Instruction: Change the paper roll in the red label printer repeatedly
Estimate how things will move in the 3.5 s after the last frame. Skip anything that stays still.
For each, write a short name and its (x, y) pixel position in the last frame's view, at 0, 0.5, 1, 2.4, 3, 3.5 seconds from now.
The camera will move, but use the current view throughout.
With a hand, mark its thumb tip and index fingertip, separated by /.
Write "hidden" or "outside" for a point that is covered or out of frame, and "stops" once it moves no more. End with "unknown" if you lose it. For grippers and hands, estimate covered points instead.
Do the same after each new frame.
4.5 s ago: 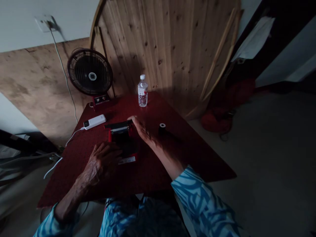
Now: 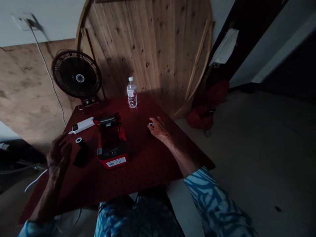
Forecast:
black paper roll with white core: (151, 128) (140, 134) hidden hidden hidden hidden
left hand: (71, 142)/(67, 134) (112, 147)/(116, 138) unknown
right hand: (148, 125)/(146, 121) (146, 128)/(141, 125) (131, 134)/(125, 128) (135, 139)/(131, 136) (118, 147)/(115, 138) (116, 155)/(113, 157)

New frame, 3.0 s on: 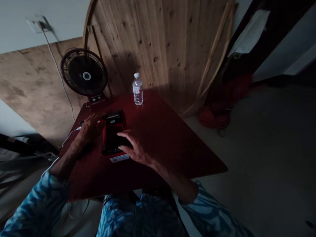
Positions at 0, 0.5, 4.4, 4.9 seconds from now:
left hand: (104, 121)/(108, 116) (105, 119)/(106, 113) (113, 135)/(119, 133) (115, 133)/(118, 134)
right hand: (121, 144)/(119, 136) (119, 152)/(115, 153) (142, 132)/(138, 131) (141, 132)/(136, 131)

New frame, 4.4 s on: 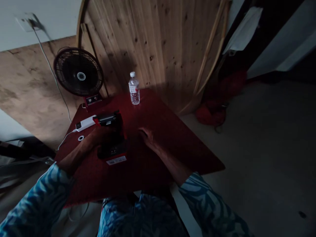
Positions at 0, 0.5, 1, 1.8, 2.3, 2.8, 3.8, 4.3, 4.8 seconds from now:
black paper roll with white core: hidden hidden (114, 127) (148, 128) (151, 127) stops
left hand: (109, 137)/(116, 134) (112, 134)/(115, 135) (110, 132)/(113, 124) (103, 131)/(101, 120) unknown
right hand: (140, 132)/(135, 131) (138, 133)/(133, 132) (138, 129)/(133, 127) (145, 128)/(141, 119) unknown

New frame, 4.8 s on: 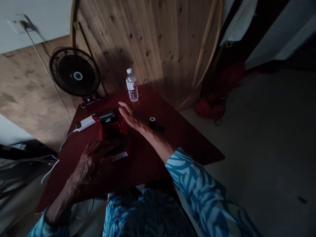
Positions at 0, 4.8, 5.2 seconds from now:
left hand: (111, 157)/(115, 148) (92, 140)/(91, 136) (92, 142)/(91, 137)
right hand: (119, 109)/(117, 105) (154, 126)/(152, 117) (151, 125)/(149, 120)

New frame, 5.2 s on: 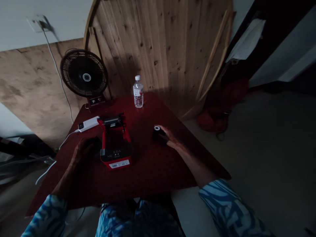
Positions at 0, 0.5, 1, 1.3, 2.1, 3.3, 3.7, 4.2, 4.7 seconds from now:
black paper roll with white core: (157, 132) (147, 135) (132, 140) (116, 163) (115, 166) (114, 175) (107, 164) (117, 173) (110, 181)
black paper roll with white core: (95, 143) (88, 143) stops
left hand: (93, 144)/(92, 139) (91, 140)/(88, 136) (77, 139)/(79, 136) (103, 165)/(112, 156) (107, 172)/(110, 167) (107, 173)/(117, 163) (104, 167)/(105, 154) (115, 186)/(109, 167) (110, 192)/(109, 174)

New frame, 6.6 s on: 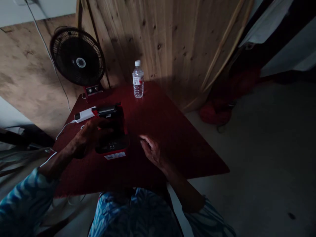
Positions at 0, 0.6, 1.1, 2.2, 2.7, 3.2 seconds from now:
left hand: (111, 128)/(111, 127) (110, 155)/(115, 153) (108, 161)/(115, 152) (104, 156)/(101, 140) (99, 142)/(101, 132) (100, 143)/(102, 130)
right hand: (142, 141)/(136, 138) (140, 143)/(135, 140) (125, 101)/(122, 102) (130, 130)/(124, 133) (135, 130)/(129, 124) (138, 126)/(131, 124)

